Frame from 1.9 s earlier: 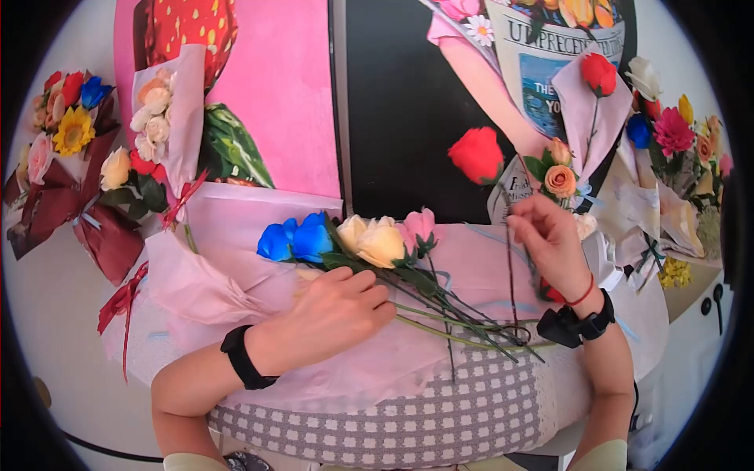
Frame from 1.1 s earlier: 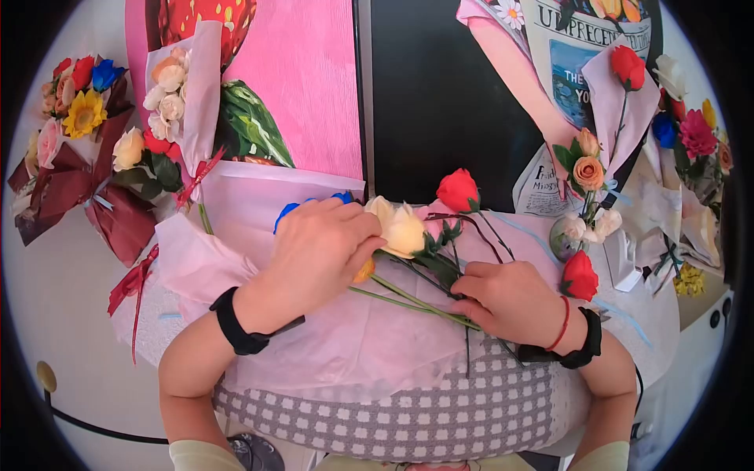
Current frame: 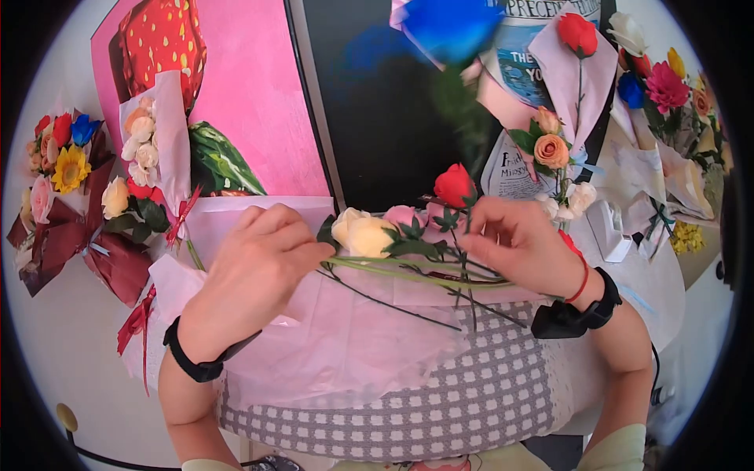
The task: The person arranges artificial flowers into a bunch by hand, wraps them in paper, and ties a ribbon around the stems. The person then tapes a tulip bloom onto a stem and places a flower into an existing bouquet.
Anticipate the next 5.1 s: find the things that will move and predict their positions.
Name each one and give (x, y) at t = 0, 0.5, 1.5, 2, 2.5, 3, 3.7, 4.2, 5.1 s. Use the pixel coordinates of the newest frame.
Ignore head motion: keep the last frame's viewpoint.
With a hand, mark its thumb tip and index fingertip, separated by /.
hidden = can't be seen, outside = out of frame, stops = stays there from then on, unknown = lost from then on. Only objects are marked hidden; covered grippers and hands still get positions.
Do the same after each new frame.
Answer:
blue rose: (451, 26) outside (545, 11) (477, 60) (247, 58) (225, 60) (172, 84) (203, 58) (169, 61)
blue rose: (275, 242) (275, 242) (275, 242) (275, 242) (287, 235) (298, 227) (233, 36) (264, 23) (232, 13)
left hand: (310, 269)/(324, 254) (308, 207)/(321, 195) (391, 194)/(402, 187) (436, 188)/(458, 165) (348, 158)/(389, 163) (253, 129)/(282, 137) (231, 132)/(262, 124) (301, 143)/(328, 143) unknown
right hand: (465, 248)/(476, 247) (544, 211)/(539, 202) (617, 209)/(608, 201) (589, 231)/(581, 227) (442, 261)/(439, 261) (431, 311)/(437, 303) (332, 240)/(342, 236) (341, 241)/(356, 245) (450, 260)/(457, 257)

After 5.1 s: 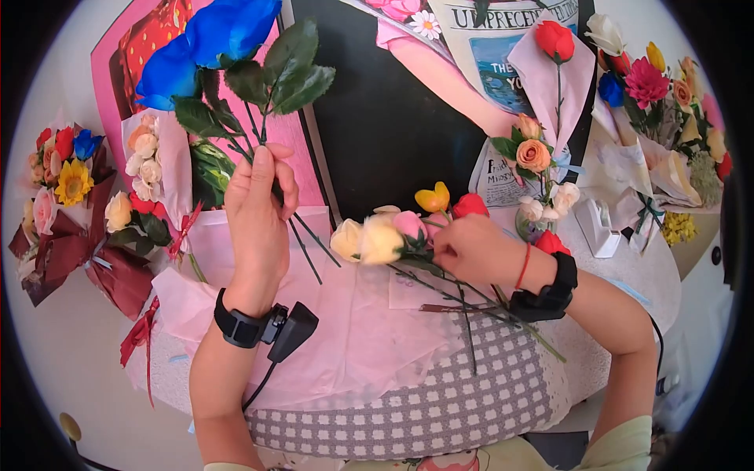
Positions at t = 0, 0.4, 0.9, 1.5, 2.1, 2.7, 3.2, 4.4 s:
blue rose: (171, 80) (158, 83) (145, 91) (160, 84) (150, 92) (174, 92) (177, 93) (168, 41)
blue rose: (229, 34) (216, 31) (201, 35) (213, 42) (202, 45) (244, 35) (261, 43) hidden
cream rose: (379, 241) (393, 50) (348, 235) (345, 226) (384, 64) (223, 75) (220, 89) (181, 73)
cream rose: (348, 240) (348, 240) (340, 249) (332, 260) (448, 57) (310, 63) (304, 62) (266, 28)
yellow tulip with long stem: (432, 198) (369, 180) (321, 358) stops
right hand: (441, 263)/(447, 260) (440, 132)/(445, 137) (400, 267)/(407, 263) (396, 283)/(402, 276) (406, 143)/(404, 148) (267, 156)/(274, 155) (255, 169)/(295, 155) (477, 258)/(483, 257)

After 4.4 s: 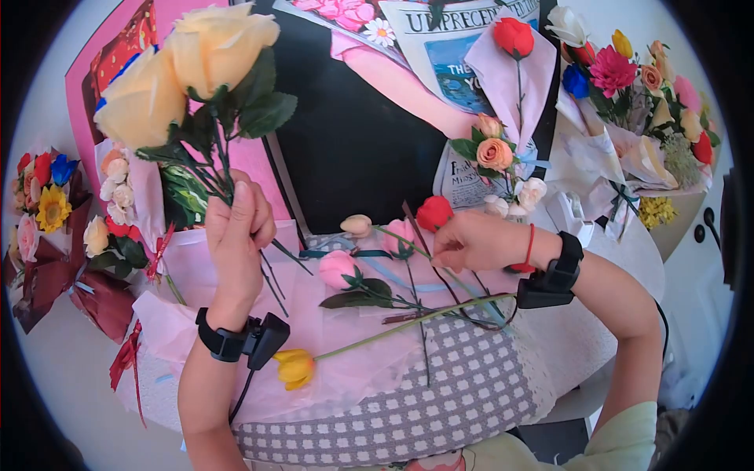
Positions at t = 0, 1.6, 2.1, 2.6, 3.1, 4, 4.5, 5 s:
red rose: (434, 214) (396, 34) (466, 208) stops
blue rose: (127, 73) hidden (103, 115) (119, 107) (99, 106) (97, 123) (116, 120) (187, 137)
blue rose: hidden hidden hidden (185, 36) (157, 40) (177, 37) (188, 36) (308, 84)
cream rose: (141, 102) hidden (138, 102) (161, 113) (134, 107) (129, 111) (150, 142) (215, 242)
cream rose: (220, 49) hidden (205, 42) (228, 50) (199, 46) (174, 58) (209, 67) (329, 186)
pink rose: (338, 270) (338, 270) (339, 271) (332, 218) (360, 125) (370, 69) (409, 62) (305, 23)
pink rose: (399, 237) (399, 237) (399, 237) (365, 212) (350, 167) (322, 81) (316, 45) (215, 53)
yellow tulip with long stem: (295, 369) (295, 369) (295, 369) (271, 338) (309, 377) stops
pale pink tulip with long stem: (356, 225) (356, 225) (356, 225) (341, 179) (342, 184) (321, 246) stops
right hand: (442, 261)/(449, 259) (426, 142)/(430, 158) (417, 314)/(433, 299) (419, 293)/(419, 287) (392, 238)/(389, 218) (366, 166)/(368, 162) (339, 151)/(334, 147) (292, 150)/(287, 149)

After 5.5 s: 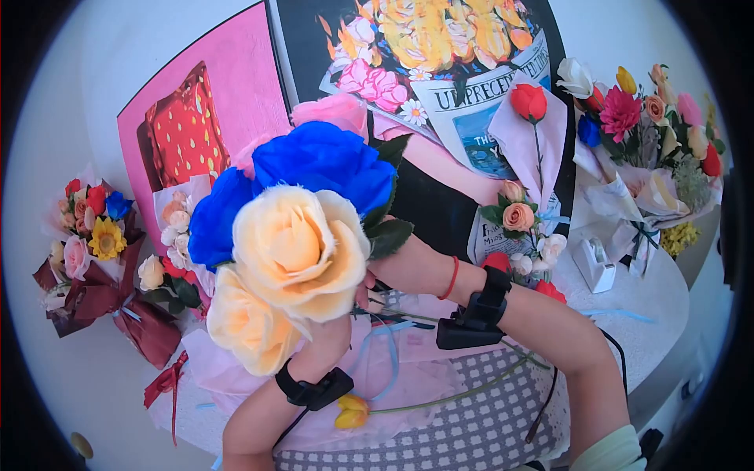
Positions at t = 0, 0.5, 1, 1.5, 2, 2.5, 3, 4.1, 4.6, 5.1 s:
red rose: (497, 261) (497, 261) (497, 261) (497, 261) (497, 261) (497, 261) hidden (508, 144) (458, 133) (399, 123)
blue rose: (220, 219) (218, 224) (264, 156) (206, 167) (240, 207) (263, 230) (295, 294) hidden (307, 193) (284, 175)
blue rose: (324, 165) (318, 164) (285, 165) (252, 167) (220, 169) (378, 169) (393, 186) hidden (388, 156) (394, 136)
cream rose: (252, 320) (266, 327) (205, 277) (171, 289) (190, 260) (337, 287) (390, 305) hidden (380, 230) (376, 207)
cream rose: (300, 250) (299, 245) (209, 207) (168, 211) (195, 216) (425, 250) (445, 246) hidden (430, 202) (440, 187)
pink rose: (331, 115) (342, 126) (314, 116) (220, 117) (286, 125) (336, 134) (325, 147) hidden (344, 138) (343, 128)
pink rose: (253, 155) hidden hidden hidden hidden (294, 185) (271, 211) hidden hidden hidden
left hand: (350, 276)/(357, 278) (336, 269)/(344, 262) (356, 266)/(378, 279) (310, 249)/(324, 273) (327, 262)/(321, 280) (356, 293)/(354, 266) unknown
right hand: (340, 250)/(341, 257) (347, 257)/(335, 244) (354, 274)/(338, 264) (347, 331)/(352, 296) (338, 329)/(348, 331) (348, 310)/(334, 296) (428, 286)/(425, 277) (500, 209)/(504, 206) outside (367, 125)/(397, 40)

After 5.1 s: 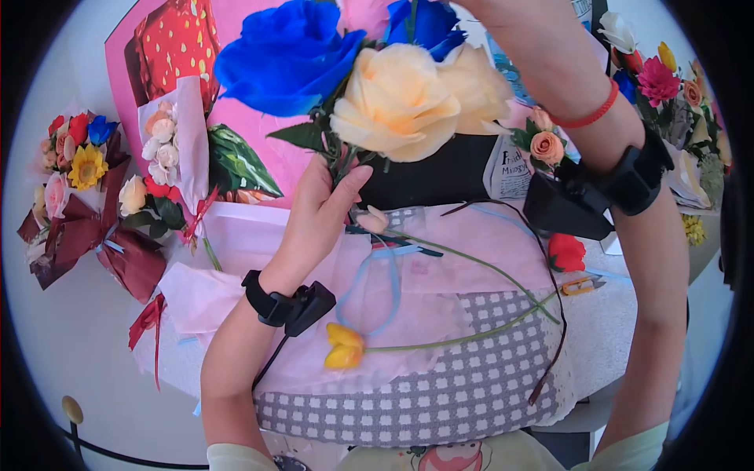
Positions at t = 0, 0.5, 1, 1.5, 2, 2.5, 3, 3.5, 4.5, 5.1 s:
red rose: (434, 2) outside outside outside outside outside outside outside (362, 31) (373, 58)
blue rose: (286, 59) (336, 54) (370, 56) (337, 69) (296, 132) (274, 130) (280, 130) (281, 136) (324, 160) (310, 151)
blue rose: (424, 26) (433, 30) (428, 35) (423, 40) (423, 64) (400, 51) (399, 57) (392, 67) hidden hidden
cream rose: (395, 102) (425, 92) (445, 108) (418, 103) (405, 128) (389, 119) (405, 133) (406, 137) (405, 115) (384, 100)
cream rose: (474, 89) (493, 99) (497, 102) (474, 93) (473, 116) (456, 90) (450, 89) (454, 91) (470, 100) (444, 69)
pink rose: (363, 14) (367, 17) (371, 20) (375, 22) (376, 38) (359, 35) (361, 36) (365, 37) hidden (370, 29)
pink rose: hidden hidden hidden hidden (334, 87) (325, 81) (336, 87) (333, 90) (323, 94) (302, 87)
left hand: (361, 168)/(354, 163) (376, 174)/(367, 167) (368, 175)/(368, 162) (368, 171)/(362, 166) (374, 183)/(374, 167) (370, 179)/(365, 170) (376, 184)/(371, 164) (378, 186)/(372, 165) (387, 186)/(383, 181) (378, 183)/(372, 177)
right hand: outside (414, 6)/outside (413, 22)/outside outside outside outside outside outside (403, 50)/(398, 9) (395, 60)/(392, 32)

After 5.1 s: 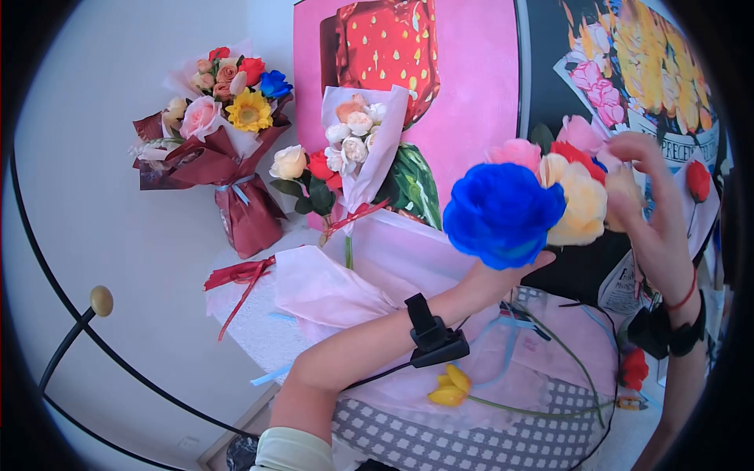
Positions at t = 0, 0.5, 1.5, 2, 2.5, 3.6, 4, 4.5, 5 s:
red rose: (577, 161) (559, 137) (580, 225) (571, 206) (588, 225) (559, 318) (561, 306) (574, 282) (583, 285)
blue rose: (502, 214) (487, 215) (522, 316) (500, 216) (513, 266) (497, 365) (513, 356) (508, 344) (535, 339)
blue rose: hidden hidden (601, 199) (596, 179) (627, 192) (620, 248) (618, 230) (622, 210) (630, 214)
cream rose: (574, 200) (565, 187) (580, 290) (572, 287) (582, 313) (565, 378) (565, 370) (584, 352) (590, 354)
cream rose: (622, 194) (616, 177) (625, 262) (623, 235) (642, 261) (620, 332) (624, 312) (635, 280) (641, 285)
pink rose: (582, 135) (549, 106) (578, 154) (567, 143) (582, 158) (547, 231) (568, 221) (585, 205) (589, 209)
pink rose: (515, 157) (492, 144) (482, 250) (521, 170) (523, 205) (511, 283) (515, 279) (534, 256) (534, 259)
left hand: (547, 266)/(539, 257) (544, 244)/(536, 237) (534, 281)/(534, 254) (534, 301)/(539, 278) (513, 233)/(511, 207) (530, 229)/(532, 240) (533, 377)/(580, 233) (532, 392)/(599, 217) (553, 321)/(591, 221)
right hand: (617, 194)/(624, 173) (595, 279)/(610, 233) (514, 293)/(515, 257) (518, 290)/(529, 255) (567, 301)/(548, 274) (593, 297)/(577, 296) (604, 293)/(582, 279) (600, 309)/(584, 286) (559, 329)/(560, 296)

